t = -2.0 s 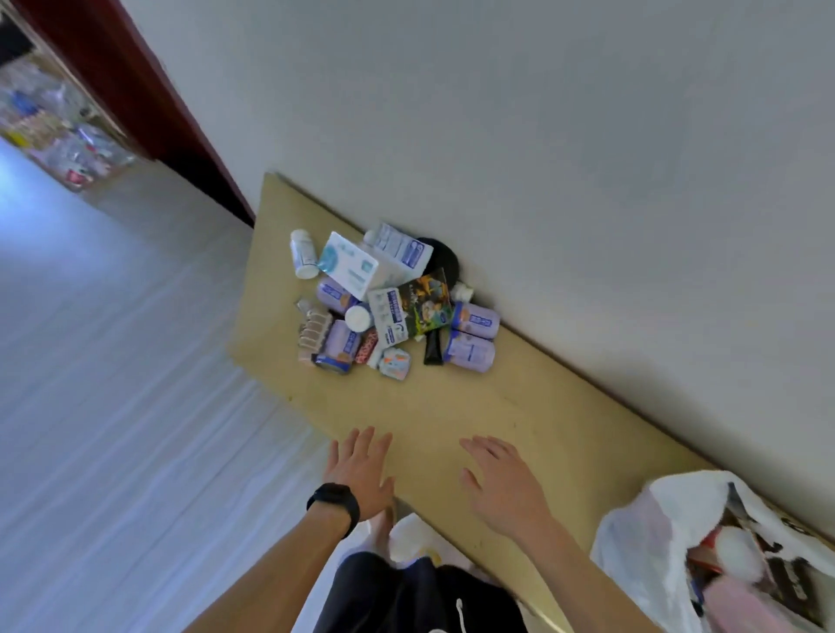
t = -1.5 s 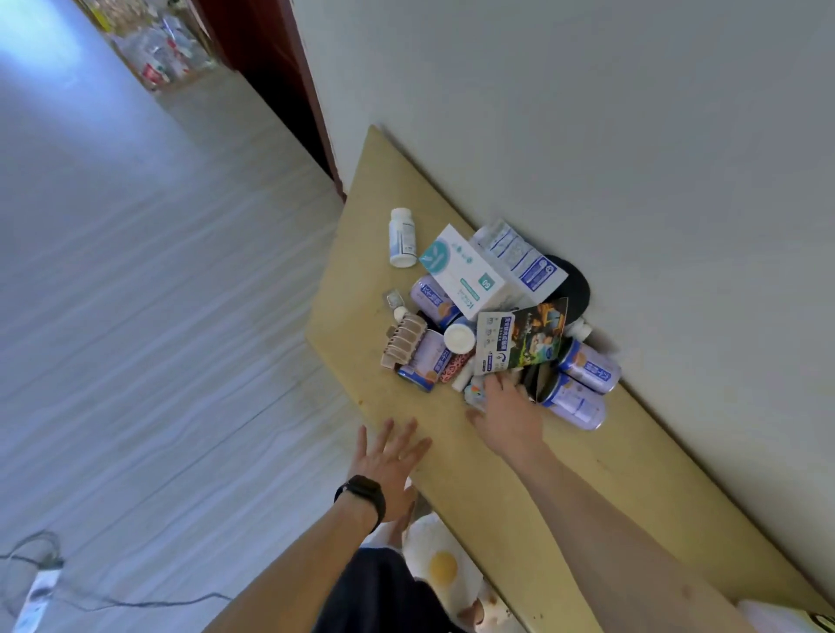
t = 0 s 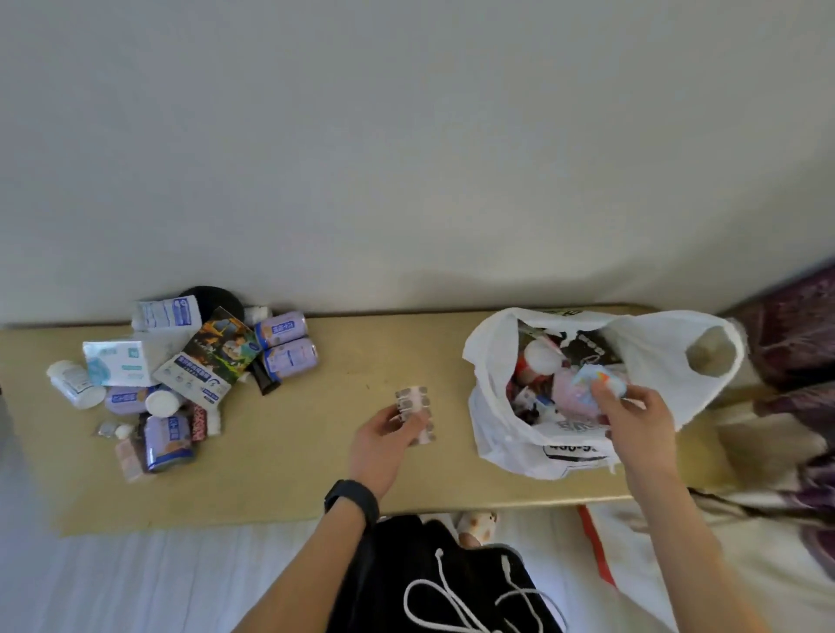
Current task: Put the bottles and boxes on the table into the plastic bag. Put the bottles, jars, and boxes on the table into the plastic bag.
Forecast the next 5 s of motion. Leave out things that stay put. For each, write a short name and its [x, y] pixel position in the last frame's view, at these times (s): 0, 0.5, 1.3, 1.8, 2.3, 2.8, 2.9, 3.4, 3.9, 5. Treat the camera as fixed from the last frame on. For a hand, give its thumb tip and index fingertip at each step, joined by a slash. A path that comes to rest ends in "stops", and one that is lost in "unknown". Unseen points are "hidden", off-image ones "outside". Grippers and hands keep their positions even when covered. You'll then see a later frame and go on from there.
small light-blue and white container: [599, 382] [597, 413] stops
beige ribbed hair claw clip: [415, 414] [557, 435] [562, 399] stops
purple drink can: [291, 359] [291, 359] [291, 359] [291, 359] [291, 359] [280, 362] [283, 371] [324, 417] [248, 493] [508, 378]
purple drink can: [280, 329] [280, 329] [280, 329] [280, 329] [280, 329] [280, 329] [280, 329] [280, 329] [300, 355] [604, 388]
left hand: [423, 412]/[419, 407] [589, 455]/[573, 413] [538, 449]/[533, 427] [479, 440]/[469, 391] [285, 517]/[261, 487] [241, 513]/[229, 481] [247, 495]/[232, 463] [301, 435]/[297, 408] [252, 502]/[228, 488] [531, 382]/[513, 379]
right hand: [593, 378]/[609, 391] [586, 420]/[574, 412] [600, 446]/[596, 423] [554, 440]/[542, 417] [346, 473]/[332, 458] [284, 387]/[273, 346] [289, 386]/[277, 359] [296, 346]/[293, 326] [302, 377]/[323, 351] [602, 395]/[618, 397]

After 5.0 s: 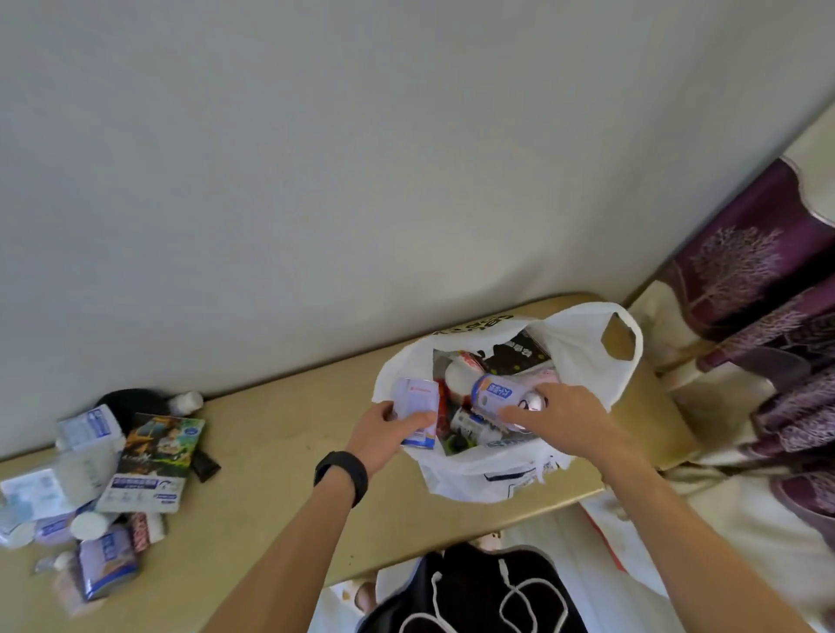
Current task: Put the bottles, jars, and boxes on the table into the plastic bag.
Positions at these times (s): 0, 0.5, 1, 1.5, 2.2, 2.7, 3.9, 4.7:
purple drink can: [416, 411] [408, 390] [406, 406] [535, 379] [530, 423] stops
purple drink can: [506, 399] [425, 346] [434, 356] stops
white plastic bag: [502, 405] [502, 405] [502, 405] [485, 404] [498, 399] [502, 392] stops
left hand: [432, 412]/[421, 411] [427, 404]/[401, 377] [430, 431]/[395, 397] [553, 409]/[523, 369] [518, 431]/[503, 416] [486, 392]/[481, 382] [292, 566]/[265, 533] outside/[154, 605]
right hand: [499, 410]/[523, 405] [430, 359]/[443, 353] [489, 353]/[493, 330] [576, 424]/[593, 438] [640, 382]/[660, 352] [531, 370]/[536, 362] [313, 550]/[292, 532] [142, 476]/[101, 462]

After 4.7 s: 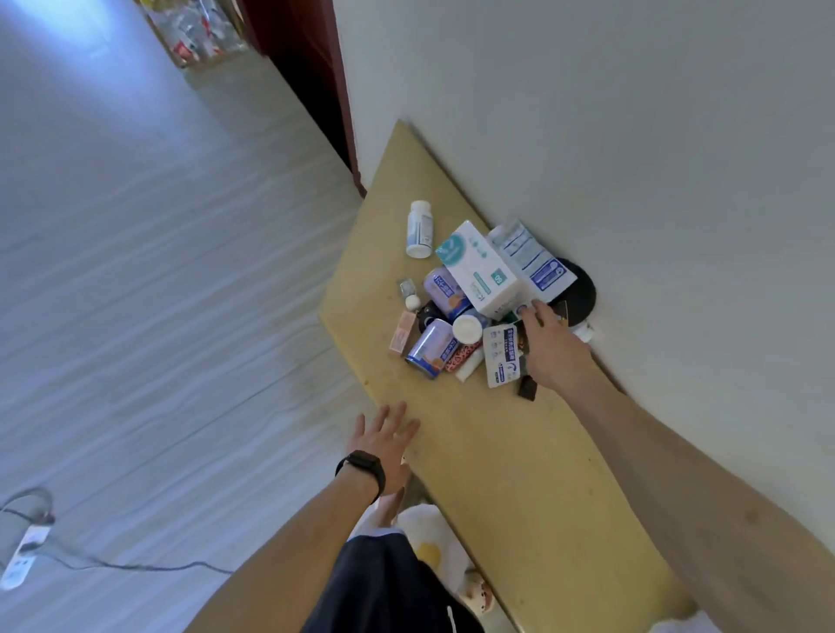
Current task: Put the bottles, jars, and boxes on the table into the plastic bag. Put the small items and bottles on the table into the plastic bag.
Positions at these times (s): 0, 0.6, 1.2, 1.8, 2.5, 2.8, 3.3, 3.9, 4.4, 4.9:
colorful cartoon-printed packet: [515, 350] [550, 419] [569, 529] outside outside stops
small pink box: [402, 332] [404, 324] [423, 363] outside outside outside stops
small white tube: [470, 364] [470, 364] [470, 364] [470, 364] [470, 364] [470, 364] [470, 364] [470, 364] [493, 423] [527, 517]
red patterned lipstick box: [459, 358] [459, 358] [459, 358] [459, 358] [459, 358] [459, 358] [459, 358] [459, 358] [481, 402] [478, 424]
left hand: [408, 460]/[415, 414] [413, 327]/[386, 317] [437, 378]/[429, 376] outside outside outside [590, 605]/[593, 554] [425, 464]/[438, 422] [463, 431]/[492, 399] [461, 442]/[472, 439]
right hand: [529, 361]/[523, 309] [565, 436]/[574, 440] [595, 540]/[612, 536] outside outside outside outside [508, 432]/[513, 393] [486, 424]/[498, 413] [529, 513]/[540, 493]

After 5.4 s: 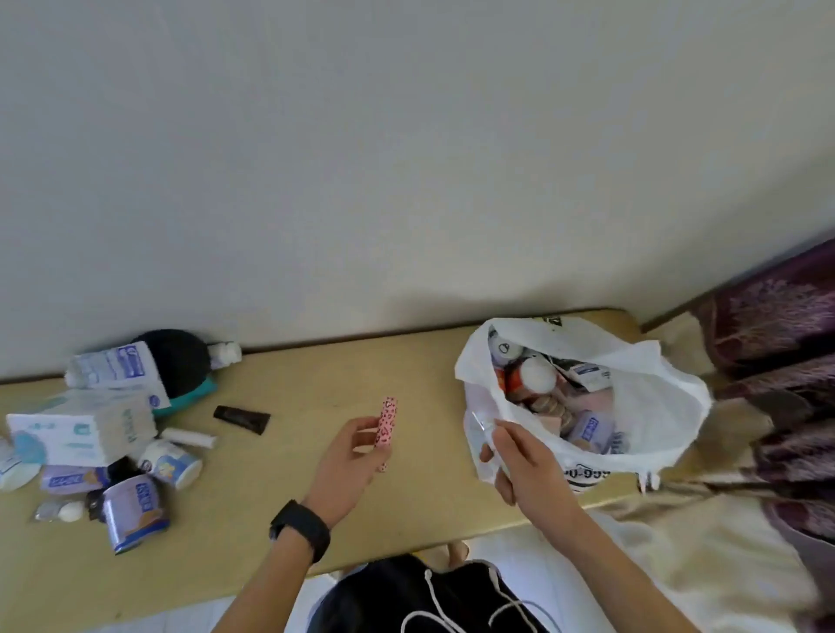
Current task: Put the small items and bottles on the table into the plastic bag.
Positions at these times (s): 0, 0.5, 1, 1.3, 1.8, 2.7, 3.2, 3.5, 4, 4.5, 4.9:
small white tube: [487, 428] [612, 407] hidden hidden hidden hidden hidden hidden hidden hidden hidden
red patterned lipstick box: [386, 428] [582, 417] [561, 435] hidden hidden hidden hidden hidden hidden hidden hidden
small black tube: [243, 419] [243, 419] [243, 419] [243, 419] [243, 419] [257, 426] [320, 510] [368, 498] [548, 438] [612, 402] [612, 402]
purple drink can: [134, 513] [134, 513] [134, 513] [134, 513] [134, 513] [134, 513] [142, 502] [179, 527] [431, 427] [560, 417] [583, 416]
white plastic bag: [574, 405] [574, 405] [574, 405] [574, 405] [574, 405] [574, 405] [574, 405] [574, 405] [574, 405] [536, 403] [523, 391]
left hand: [388, 445]/[382, 422] [570, 414]/[570, 398] [576, 458]/[559, 445] [561, 468]/[568, 445] [308, 543]/[295, 505] [124, 575]/[102, 569] [149, 514]/[105, 485] [168, 525]/[144, 520] [446, 439]/[424, 406] [609, 432]/[571, 387] [597, 431]/[616, 394]
right hand: [496, 430]/[482, 444] [619, 405]/[611, 405] [636, 417]/[628, 387] [629, 426]/[616, 402] [379, 518]/[359, 496] [254, 440]/[247, 420] [282, 497]/[286, 489] [334, 480]/[327, 473] [558, 451]/[546, 444] [664, 407]/[683, 381] [678, 427]/[718, 379]

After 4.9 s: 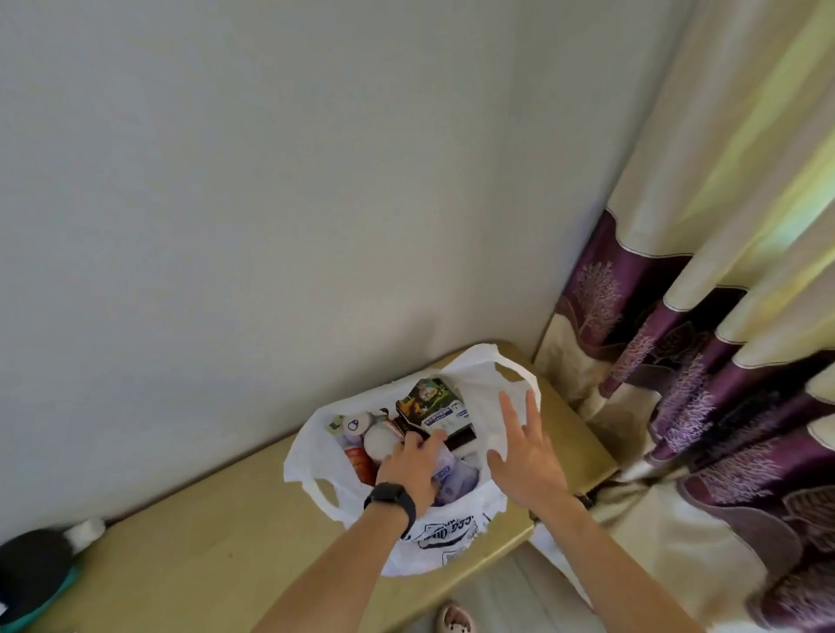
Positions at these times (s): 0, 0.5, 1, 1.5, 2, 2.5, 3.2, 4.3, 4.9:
white bottle with blue picture label: outside outside outside outside outside outside outside [493, 537] [466, 427]
small round black gadget: outside outside outside outside outside outside outside hidden [377, 493]
left hand: [432, 479]/[441, 434] [361, 512]/[363, 476] outside outside outside outside outside [384, 444]/[382, 429] [376, 542]/[390, 529]
right hand: [489, 448]/[505, 389] [408, 496]/[396, 473] outside outside outside outside outside [477, 559]/[500, 496] [456, 427]/[476, 417]

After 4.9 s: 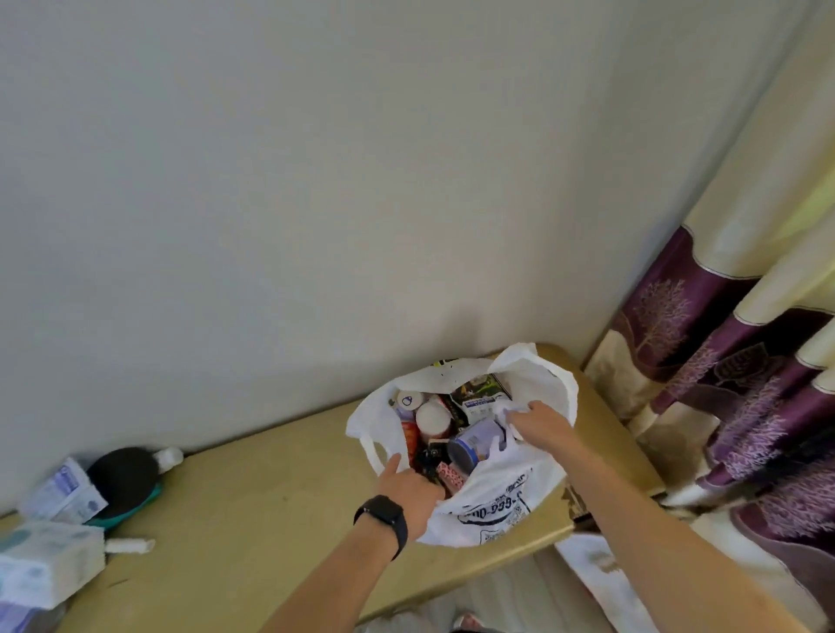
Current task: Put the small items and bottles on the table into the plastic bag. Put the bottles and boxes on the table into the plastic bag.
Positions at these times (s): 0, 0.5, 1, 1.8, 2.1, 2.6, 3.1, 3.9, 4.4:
white cylindrical stick: [129, 546] [129, 546] [129, 546] [122, 539] [163, 576] outside [288, 555] [531, 520] [526, 431]
tiny clear bottle with white cap: outside outside outside outside outside outside [219, 544] [359, 489] [431, 461]
left hand: [423, 501]/[435, 493] [402, 497]/[403, 457] outside outside outside outside [214, 563]/[218, 521] [425, 444]/[436, 437] [414, 500]/[435, 493]
right hand: [507, 409]/[525, 406] [511, 458]/[513, 415] outside/[210, 625] [111, 563]/[119, 539] [145, 612]/[152, 604] outside/[153, 617] [281, 550]/[272, 533] [525, 510]/[514, 491] [521, 426]/[524, 422]

